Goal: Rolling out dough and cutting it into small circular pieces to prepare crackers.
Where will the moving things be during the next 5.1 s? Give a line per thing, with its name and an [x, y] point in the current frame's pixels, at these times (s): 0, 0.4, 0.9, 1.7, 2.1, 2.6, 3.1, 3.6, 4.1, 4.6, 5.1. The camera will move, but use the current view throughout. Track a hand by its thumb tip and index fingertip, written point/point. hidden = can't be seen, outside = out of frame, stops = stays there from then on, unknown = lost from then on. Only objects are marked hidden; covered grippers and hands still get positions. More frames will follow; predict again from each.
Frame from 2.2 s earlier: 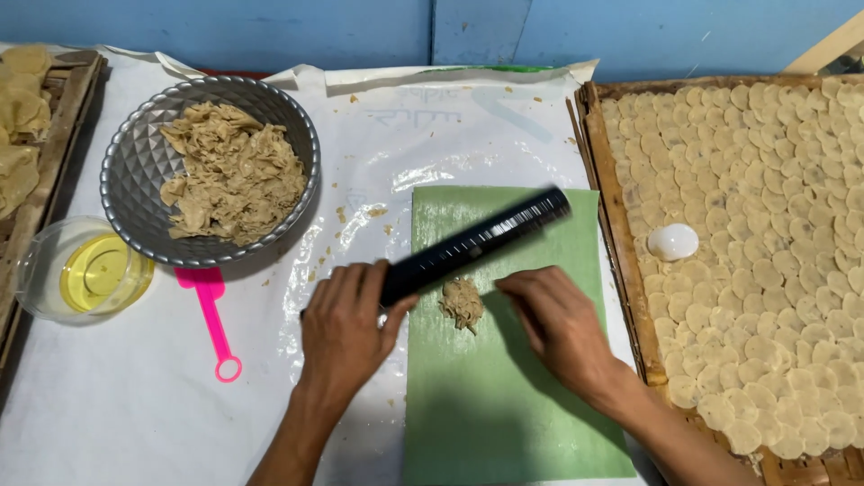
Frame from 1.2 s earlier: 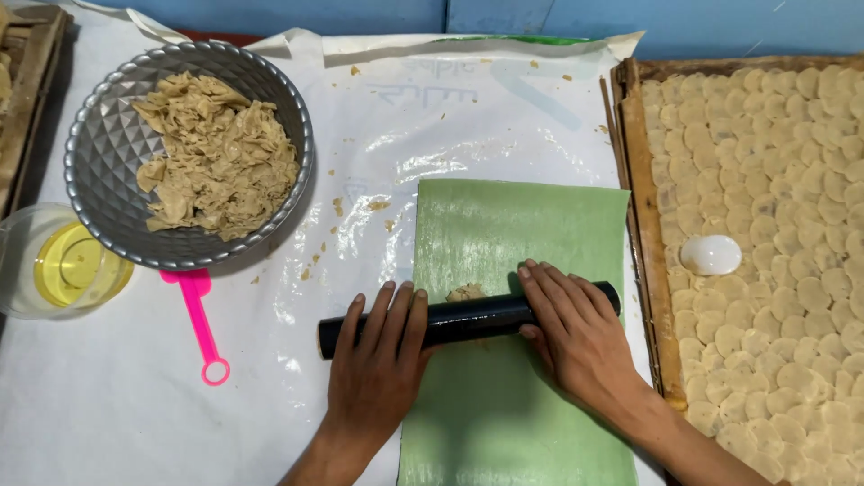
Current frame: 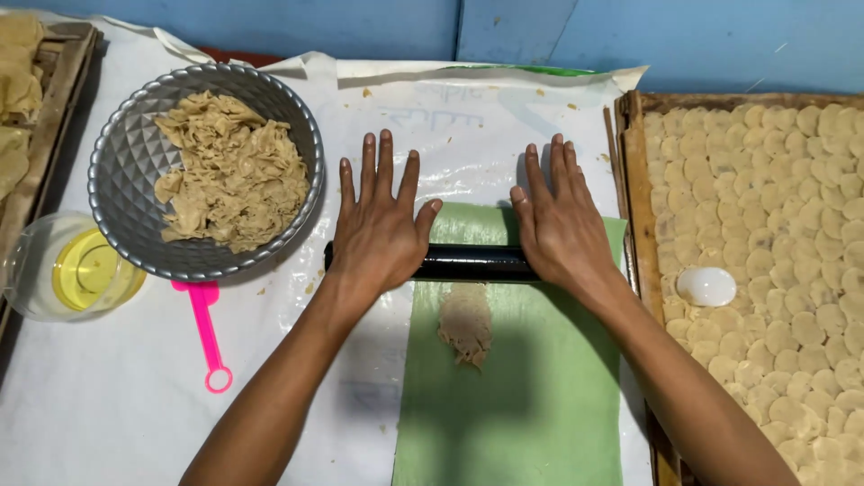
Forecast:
black rolling pin: [466, 262] [461, 298] [468, 300] [470, 337] [469, 311] [470, 315] [473, 280] [477, 311] [476, 304] [477, 308] [477, 328]
left hand: [438, 201]/[412, 157] [437, 318]/[430, 269] [438, 323]/[438, 276] [441, 356]/[436, 313] [452, 304]/[422, 256] [458, 314]/[426, 256] [455, 220]/[436, 171] [447, 334]/[445, 287] [449, 286]/[427, 234] [455, 309]/[423, 253] [460, 350]/[424, 292]
right hand: [514, 190]/[530, 150] [512, 268]/[528, 216] [485, 288]/[480, 281] [515, 345]/[517, 306] [501, 296]/[514, 239] [501, 301]/[513, 251] [513, 211]/[534, 170] [529, 290]/[525, 248] [497, 279]/[507, 224] [494, 305]/[507, 241] [499, 345]/[516, 280]

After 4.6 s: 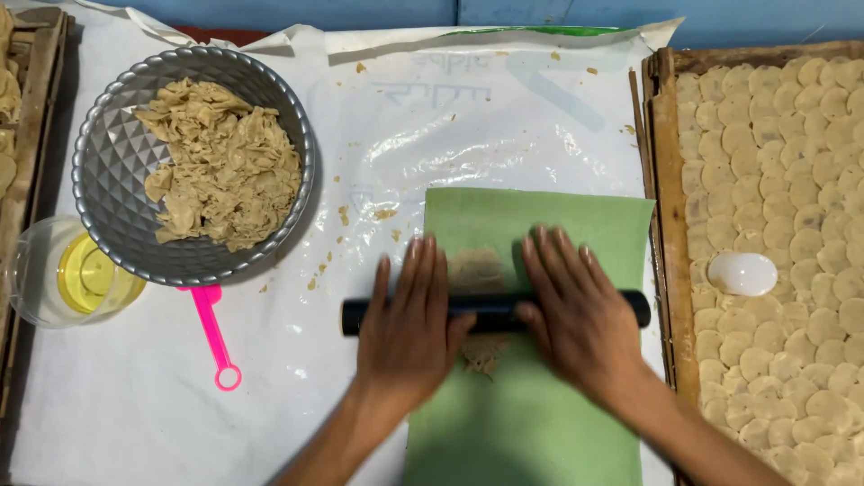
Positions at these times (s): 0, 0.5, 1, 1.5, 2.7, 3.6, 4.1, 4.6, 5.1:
black rolling pin: [495, 313] [495, 335] [487, 323] [492, 333] [496, 226] [487, 255] [486, 278] [491, 272] [490, 305]
left hand: [471, 314]/[437, 254] [477, 357]/[438, 298] [474, 340]/[433, 280] [469, 391]/[446, 342] [467, 223]/[458, 179] [457, 228]/[429, 182] [469, 284]/[429, 215] [471, 277]/[436, 213] [440, 324]/[437, 279]
right hand: [514, 309]/[528, 240] [519, 353]/[539, 284] [512, 338]/[536, 266] [527, 384]/[532, 324] [580, 103]/[571, 81] [505, 227]/[514, 177] [502, 277]/[524, 213] [503, 277]/[524, 210] [517, 485]/[483, 440]

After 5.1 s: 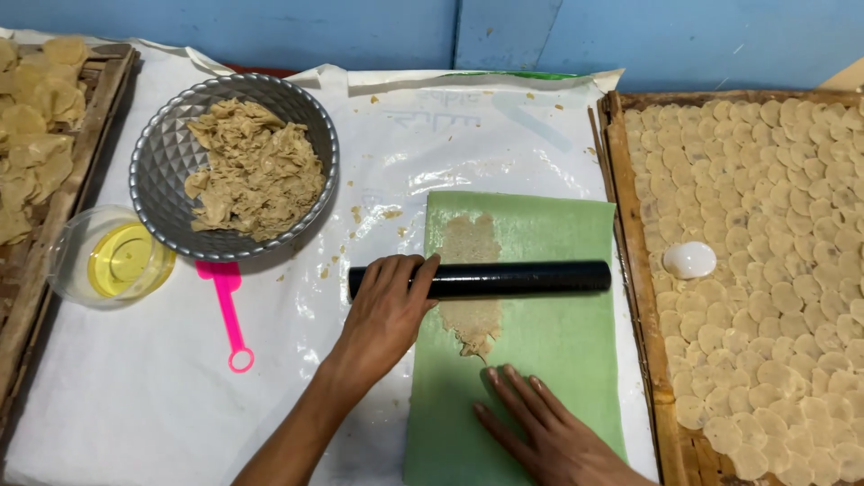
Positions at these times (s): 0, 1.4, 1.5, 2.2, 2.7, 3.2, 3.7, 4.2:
black rolling pin: [479, 279] [477, 246] [483, 250] [477, 224] [474, 199] [473, 199] [481, 238] [481, 220]
green plastic mat: [518, 336] [505, 268] stops
left hand: [436, 299]/[434, 257] [438, 265]/[444, 229] [440, 267]/[447, 232] [444, 194]/[422, 161] [436, 149]/[407, 111] [440, 139]/[405, 102] [443, 230]/[411, 187] [436, 189]/[411, 157]
right hand: [510, 454]/[477, 404] [498, 274]/[495, 257] [502, 252]/[504, 228] [488, 176]/[502, 135] [494, 123]/[514, 86] [493, 128]/[511, 93] [494, 230]/[510, 177] [482, 182]/[497, 145]

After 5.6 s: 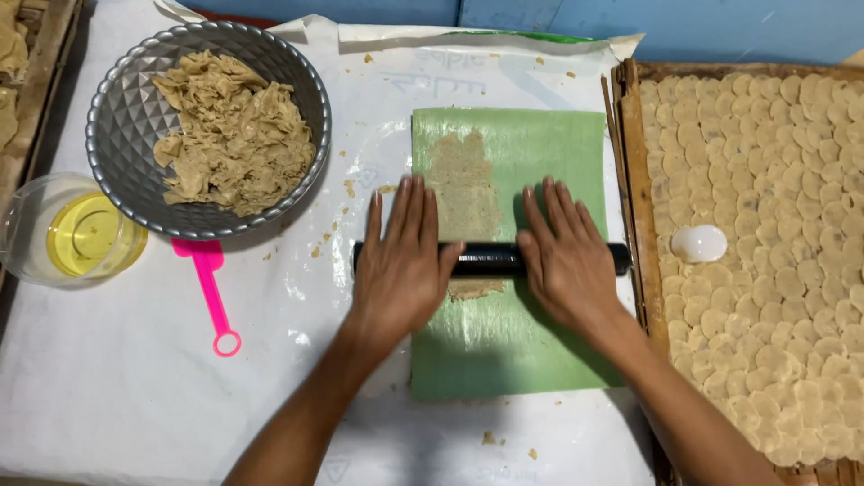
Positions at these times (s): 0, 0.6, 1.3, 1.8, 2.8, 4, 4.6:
black rolling pin: [491, 259] [488, 288] [472, 221] [475, 246] [474, 193] [479, 208] [484, 238]
small piece of tan dough: [466, 215] [466, 215] [459, 190] stops
left hand: [462, 242]/[429, 197] [440, 304]/[437, 265] [406, 287]/[384, 251] [434, 264]/[432, 229] [446, 154]/[412, 111] [455, 176]/[421, 127] [449, 182]/[406, 137]
right hand: [520, 233]/[527, 190] [494, 334]/[500, 295] [475, 270]/[479, 266] [510, 242]/[517, 215] [495, 123]/[514, 86] [499, 153]/[536, 102] [504, 168]/[533, 127]

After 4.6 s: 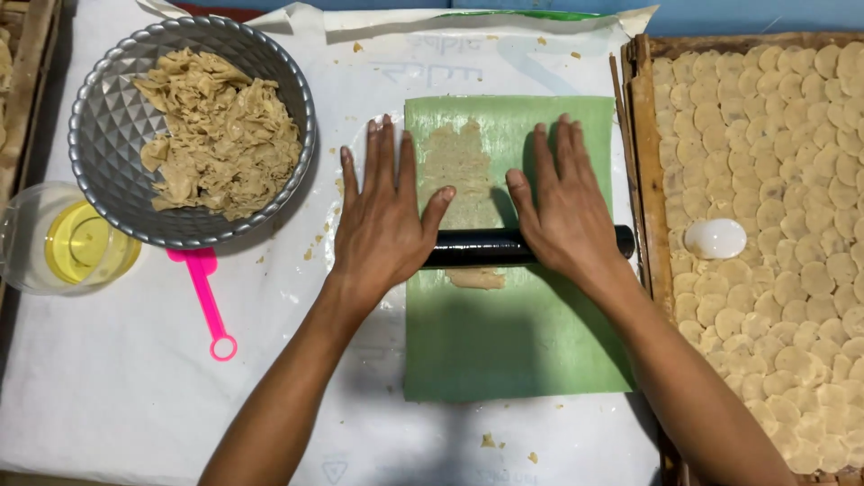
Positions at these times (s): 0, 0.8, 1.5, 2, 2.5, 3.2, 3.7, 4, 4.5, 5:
black rolling pin: [486, 247] [492, 332] [479, 265] [435, 235] [452, 289] [459, 241] [462, 242] [462, 300] [471, 317] [470, 257]
small piece of tan dough: [458, 204] [458, 204] [453, 226] [442, 192] [456, 218] stops
left hand: [448, 189]/[402, 138] [434, 378]/[418, 328] [402, 328]/[379, 299] [368, 323]/[344, 300] [418, 311]/[404, 270] [423, 211]/[391, 153] [427, 213]/[393, 157] [425, 324]/[390, 268] [420, 335]/[411, 290] [430, 216]/[398, 159]
right hand: [508, 173]/[543, 123] [523, 396]/[535, 331] [472, 372]/[470, 354] [434, 292]/[436, 281] [479, 290]/[480, 267] [474, 194]/[493, 134] [481, 206]/[494, 149] [477, 335]/[483, 266] [504, 307]/[504, 263] [494, 194]/[515, 138]

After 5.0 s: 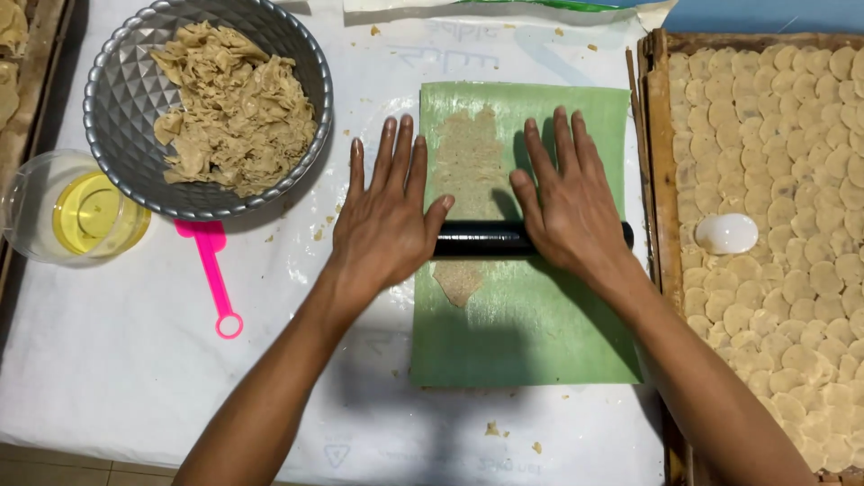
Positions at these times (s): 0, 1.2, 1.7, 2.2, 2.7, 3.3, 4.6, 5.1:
black rolling pin: [485, 238] [493, 326] [498, 218] [495, 307] [494, 300] [496, 185] [496, 143] [491, 198]
left hand: [447, 196]/[416, 142] [461, 385]/[433, 320] [479, 158]/[440, 110] [470, 337]/[440, 276] [456, 334]/[447, 282] [490, 145]/[447, 102] [489, 100]/[447, 59] [479, 236]/[447, 168]
right hand: [511, 175]/[531, 122] [523, 384]/[529, 317] [540, 137]/[556, 97] [514, 348]/[541, 279] [523, 306]/[554, 244] [508, 136]/[519, 91] [507, 98]/[522, 54] [502, 229]/[519, 163]

